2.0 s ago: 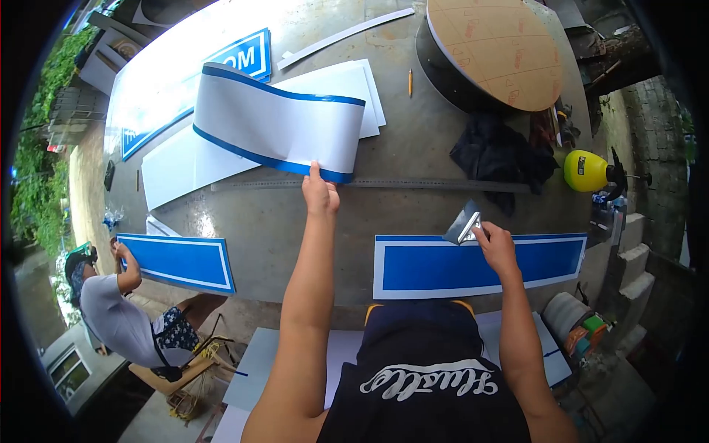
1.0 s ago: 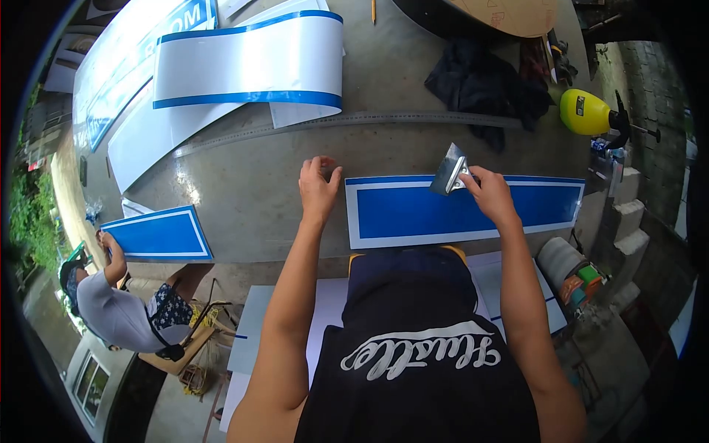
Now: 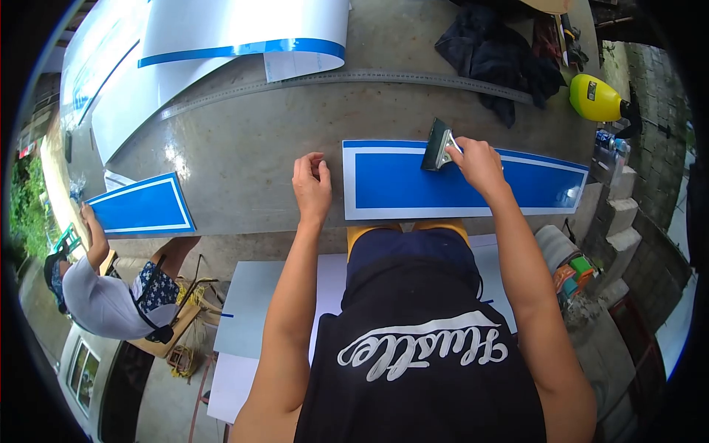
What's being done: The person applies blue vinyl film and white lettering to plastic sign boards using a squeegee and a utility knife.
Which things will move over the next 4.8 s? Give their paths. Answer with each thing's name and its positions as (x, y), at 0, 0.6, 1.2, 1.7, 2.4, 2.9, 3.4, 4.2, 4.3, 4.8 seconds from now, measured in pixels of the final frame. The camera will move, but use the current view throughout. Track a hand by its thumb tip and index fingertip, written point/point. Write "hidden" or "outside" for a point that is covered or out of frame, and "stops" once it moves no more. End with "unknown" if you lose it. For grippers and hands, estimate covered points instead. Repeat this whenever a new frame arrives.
metal squeegee with black handle: (442, 147) (374, 141) (353, 135) (413, 142) (396, 144) (366, 137) (383, 130) (401, 142) (395, 143) (358, 135)
left hand: (323, 162)/(321, 156) (301, 184)/(299, 178) (299, 191)/(296, 183) (349, 178)/(345, 152) (350, 175)/(343, 148) (326, 184)/(312, 163) (341, 184)/(335, 160) (344, 178)/(343, 153) (344, 178)/(342, 152) (333, 185)/(317, 164)
right hand: (448, 149)/(461, 154) (378, 140)/(394, 145) (358, 137)/(376, 141) (420, 142)/(435, 151) (401, 143)/(417, 150) (368, 135)/(387, 143) (389, 130)/(406, 143) (407, 143)/(421, 152) (400, 142)/(417, 152) (361, 135)/(378, 141)

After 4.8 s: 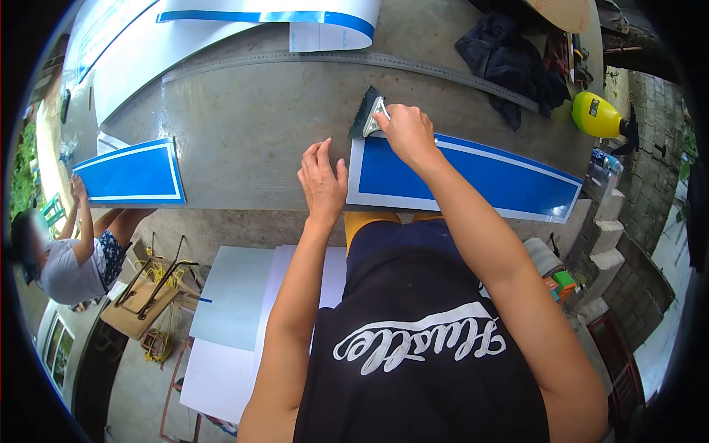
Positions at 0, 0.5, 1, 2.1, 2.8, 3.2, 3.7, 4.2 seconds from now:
metal squeegee with black handle: (373, 115) (476, 122) (486, 122) (540, 170) (413, 129) (367, 118) (452, 83) (450, 60)
left hand: (341, 164)/(328, 139) (363, 154)/(357, 124) (359, 146)/(345, 119) (364, 217)/(347, 203) (310, 228)/(296, 218) unknown
right hand: (377, 115)/(392, 124) (484, 123)/(487, 143) (477, 125)/(479, 128) (543, 169)/(544, 172) (418, 128)/(428, 133) (374, 116)/(389, 123) (462, 83)/(469, 101) (461, 67)/(467, 71)

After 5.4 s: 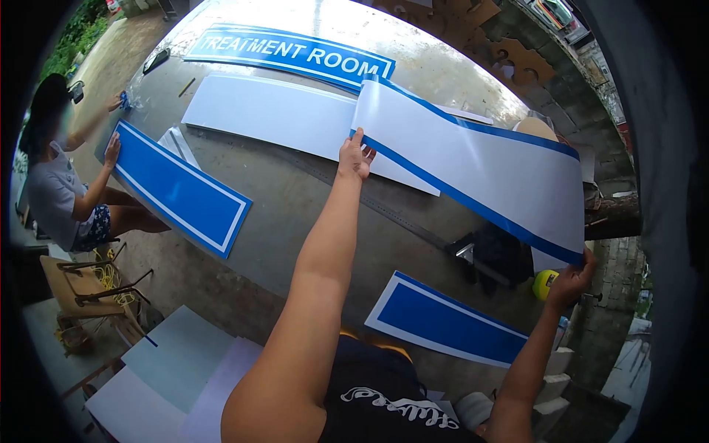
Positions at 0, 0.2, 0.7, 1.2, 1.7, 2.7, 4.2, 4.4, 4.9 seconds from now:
white backing sheet with blue vinyl edges: (476, 168) (469, 166) (447, 168) (420, 200) (353, 175) (350, 160) (343, 164) (345, 165) (354, 123)
long thin blue vinyl strip: hidden hidden hidden hidden hidden hidden hidden (321, 128) (420, 100)
left hand: (362, 128)/(360, 130) (369, 121)/(355, 107) (441, 200)/(429, 162) (369, 200)/(390, 189) (299, 156)/(321, 142) (316, 128)/(319, 127) (312, 128)/(315, 124) (308, 127)/(312, 124) (218, 90)/(225, 89)
right hand: (578, 254)/(583, 247) (562, 250)/(570, 242) (448, 234)/(473, 202) (429, 225)/(433, 220) (339, 172)/(341, 151) (330, 131)/(330, 118) (325, 129)/(327, 123) (333, 125)/(337, 123) (514, 93)/(512, 94)

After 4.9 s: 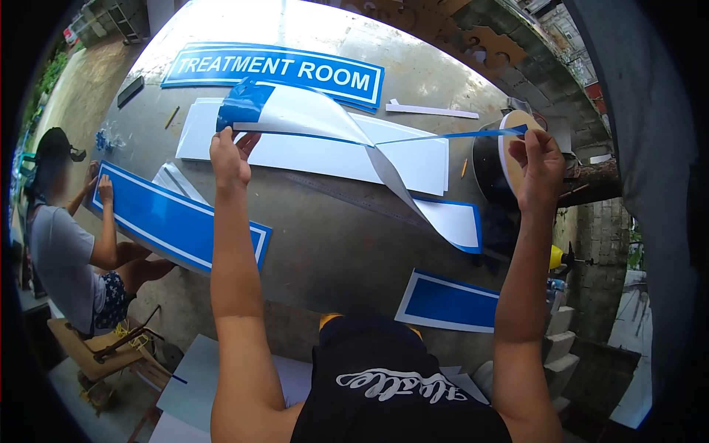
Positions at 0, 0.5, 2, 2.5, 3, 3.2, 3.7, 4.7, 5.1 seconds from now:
white backing sheet with blue vinyl edges: (360, 138) (343, 145) hidden hidden (346, 132) stops
long thin blue vinyl strip: (449, 135) (532, 145) hidden hidden (571, 311) (563, 327) (624, 417) hidden outside
left hand: (228, 127)/(234, 123) (188, 126)/(182, 123) unknown
right hand: (529, 132)/(526, 130) (655, 155)/(649, 149) unknown

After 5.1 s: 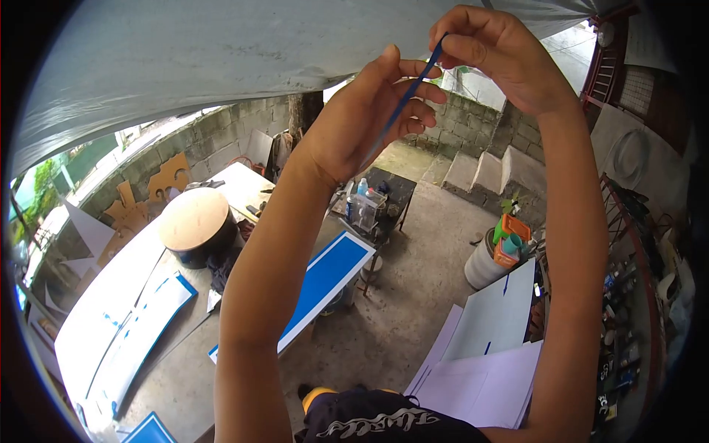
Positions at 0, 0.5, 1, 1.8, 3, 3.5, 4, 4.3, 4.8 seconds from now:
long thin blue vinyl strip: (382, 135) (364, 164) (366, 202) (321, 300) (316, 313) (315, 310) (313, 313) (312, 298) (310, 300)
left hand: (389, 48)/(436, 71) (346, 263)/(344, 231) (306, 303)/(305, 303) (239, 379)/(241, 380) (234, 394)/(234, 396) (229, 394)/(230, 395) (232, 389)/(231, 391) stops
right hand: (445, 40)/(440, 40) (440, 7)/(442, 12) (478, 37)/(475, 42) (412, 196)/(413, 197) (373, 252)/(374, 252) (372, 245)/(374, 245) (371, 250)/(373, 249) (377, 230)/(377, 229) (400, 187)/(400, 184)

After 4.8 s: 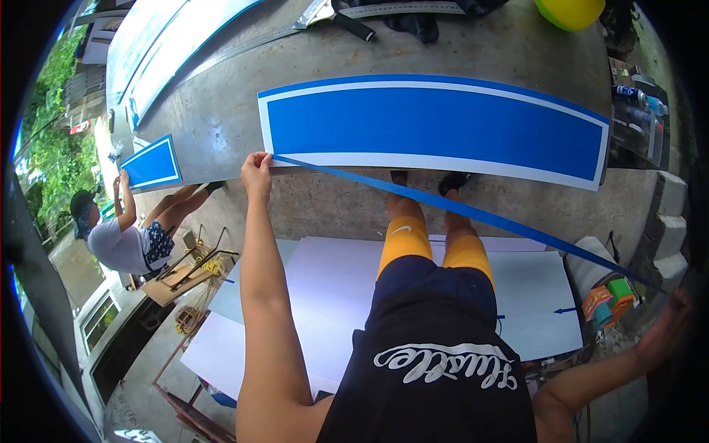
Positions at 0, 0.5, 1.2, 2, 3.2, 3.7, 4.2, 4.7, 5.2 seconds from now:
long thin blue vinyl strip: (471, 212) (447, 173) (463, 170) (451, 166) (452, 164) (457, 163) (453, 161) stops
left hand: (268, 155)/(266, 155) (271, 158)/(267, 158) (267, 159)/(264, 158) (269, 159)/(265, 158) (268, 243)/(249, 240) (280, 161)/(264, 162) (330, 266)/(322, 242) (301, 219)/(303, 204) (288, 191)/(288, 185)
right hand: (679, 294)/(682, 286) (616, 214)/(616, 213) (602, 198)/(602, 196) (598, 192)/(597, 191) (616, 212)/(617, 208) (623, 221)/(623, 216) (625, 222)/(625, 217) (627, 214)/(627, 209) (627, 215)/(627, 211)

